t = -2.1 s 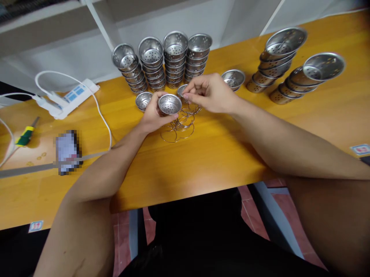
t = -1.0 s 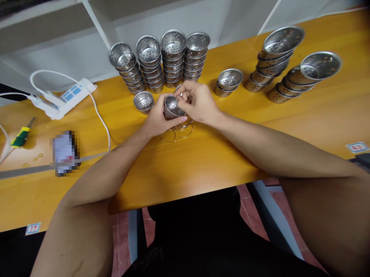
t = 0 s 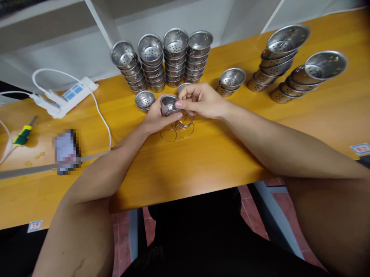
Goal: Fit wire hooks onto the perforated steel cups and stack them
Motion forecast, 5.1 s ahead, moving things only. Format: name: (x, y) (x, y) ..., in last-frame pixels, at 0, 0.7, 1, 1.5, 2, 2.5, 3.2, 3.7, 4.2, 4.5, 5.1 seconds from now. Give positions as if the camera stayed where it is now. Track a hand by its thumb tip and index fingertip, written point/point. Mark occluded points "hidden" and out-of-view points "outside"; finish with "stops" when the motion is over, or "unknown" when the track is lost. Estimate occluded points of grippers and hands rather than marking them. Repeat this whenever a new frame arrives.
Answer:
perforated steel cup: (169, 105) (169, 105) (168, 101) (167, 98) (169, 98) (174, 102) (233, 72) (233, 73) (237, 73) stops
perforated steel cup: (183, 90) (183, 90) (183, 90) (183, 90) (183, 90) (183, 90) (183, 90) (183, 90) (184, 94) (172, 98) (168, 98)
left hand: (181, 119)/(175, 99) (180, 119)/(174, 98) (179, 117)/(174, 92) (177, 111)/(170, 87) (176, 111)/(171, 81) (179, 115)/(173, 86) (176, 112)/(175, 94) (178, 113)/(177, 97) (176, 113)/(174, 93) (178, 112)/(169, 85) (175, 110)/(161, 81)
right hand: (173, 112)/(180, 105) (172, 112)/(179, 106) (168, 112)/(173, 96) (173, 107)/(171, 98) (170, 113)/(166, 100) (170, 120)/(163, 89) (224, 87)/(237, 78) (216, 83)/(232, 67) (186, 100)/(183, 99) (176, 108)/(172, 105) (184, 122)/(185, 117)

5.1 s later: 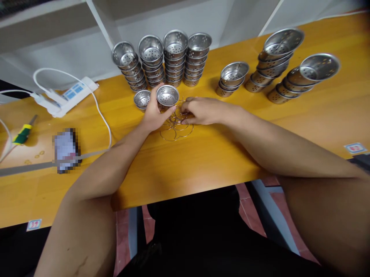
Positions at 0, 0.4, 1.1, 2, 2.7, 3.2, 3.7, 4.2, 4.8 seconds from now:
perforated steel cup: (168, 98) (168, 98) (167, 99) hidden (173, 104) (171, 104) (170, 103) stops
curved wire hook: (182, 116) (183, 110) (192, 85) (182, 94) (178, 96) (175, 100) (176, 101) (174, 102) hidden
left hand: (174, 110)/(161, 81) (177, 111)/(165, 80) (175, 115)/(166, 88) unknown
right hand: (184, 122)/(184, 117) (189, 113)/(185, 115) (183, 86)/(189, 85) (172, 97)/(181, 96) (168, 98)/(174, 96) (176, 105)/(179, 101) (173, 107)/(180, 100) (172, 108)/(176, 100) (169, 111)/(167, 106)

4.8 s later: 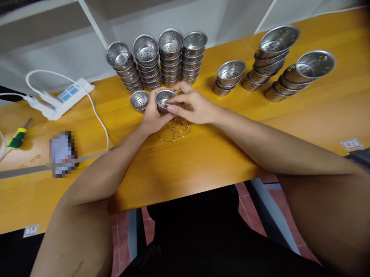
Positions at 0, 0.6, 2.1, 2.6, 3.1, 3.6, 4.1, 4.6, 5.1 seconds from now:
perforated steel cup: (165, 101) (237, 47) (235, 60) (239, 59) stops
perforated steel cup: (139, 100) (139, 100) (139, 100) (139, 100) (142, 99) (148, 99) stops
curved wire hook: hidden hidden hidden hidden hidden hidden (181, 109) (188, 103) (184, 104)
left hand: (177, 115)/(167, 90) (177, 114)/(169, 89) (177, 115)/(174, 98) (170, 103)/(161, 86) (152, 105)/(137, 88) (160, 107)/(143, 92) (162, 109)/(147, 92) (163, 110)/(149, 87) (163, 109)/(150, 86)
right hand: (166, 111)/(164, 107) (222, 71)/(229, 30) (225, 80)/(233, 59) (221, 75)/(233, 40) (201, 92)/(195, 85) (187, 114)/(186, 120) (193, 115)/(187, 118) (194, 102)/(190, 106) (190, 105)/(188, 109)

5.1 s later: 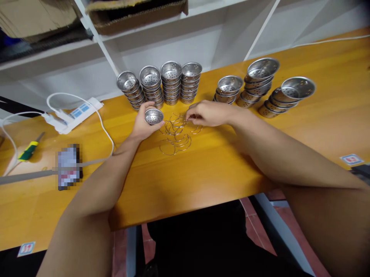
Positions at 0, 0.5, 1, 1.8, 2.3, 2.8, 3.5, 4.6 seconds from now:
perforated steel cup: (154, 117) (149, 113) (164, 118) (168, 118) (169, 118) (168, 119) (169, 120) (169, 123)
curved wire hook: (185, 119) (184, 114) (181, 108) (178, 111) (177, 110) (176, 112) (177, 112) (174, 119)
left hand: (165, 125)/(154, 104) (165, 121)/(144, 97) (177, 132)/(164, 108) (178, 130)/(166, 108) (177, 132)/(169, 109) (181, 130)/(169, 112) (178, 132)/(169, 111) (183, 132)/(173, 122)
right hand: (191, 121)/(189, 124) (190, 115)/(186, 117) (180, 109)/(179, 109) (173, 113)/(172, 113) (175, 113)/(170, 113) (175, 115)/(170, 115) (176, 114)/(171, 115) (171, 119)/(169, 119)

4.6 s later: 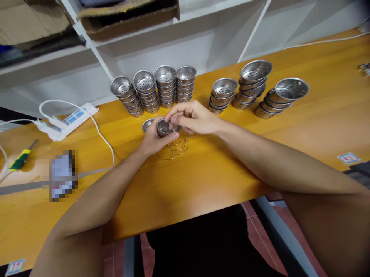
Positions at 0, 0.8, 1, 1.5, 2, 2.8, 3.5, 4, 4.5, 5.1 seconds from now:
perforated steel cup: (165, 128) (164, 123) (164, 122) (164, 121) (163, 121) (161, 119) (176, 114) (204, 96) (232, 77) (234, 72)
left hand: (180, 136)/(169, 126) (178, 135)/(166, 117) (178, 136)/(167, 116) (178, 133)/(164, 114) (176, 130)/(163, 112) (171, 131)/(159, 108) (178, 143)/(164, 108) (171, 129)/(164, 109) (166, 124)/(156, 106) (161, 120)/(150, 105)
right hand: (167, 123)/(165, 123) (168, 133)/(173, 124) (165, 130)/(173, 124) (165, 134)/(173, 124) (162, 131)/(166, 118) (165, 132)/(161, 119) (171, 129)/(164, 103) unknown

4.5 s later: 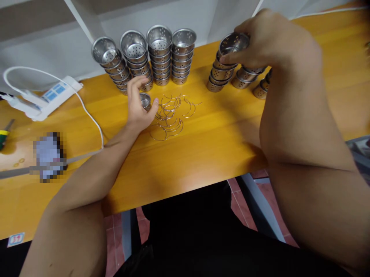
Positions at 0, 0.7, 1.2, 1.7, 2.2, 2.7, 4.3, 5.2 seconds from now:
perforated steel cup: (234, 47) (237, 39) stops
perforated steel cup: (144, 102) (144, 102) (146, 99) (148, 97) (151, 97) (149, 93) (157, 100) (160, 104)
curved wire hook: hidden hidden hidden hidden (167, 111) (168, 103) (167, 94) (167, 97)
right hand: (223, 68)/(228, 58) (227, 55)/(229, 47) (225, 30)/(229, 15) (172, 115)/(170, 104) (168, 111)/(168, 113) (160, 102)/(166, 102) (160, 90)/(159, 91) (163, 94)/(162, 95)

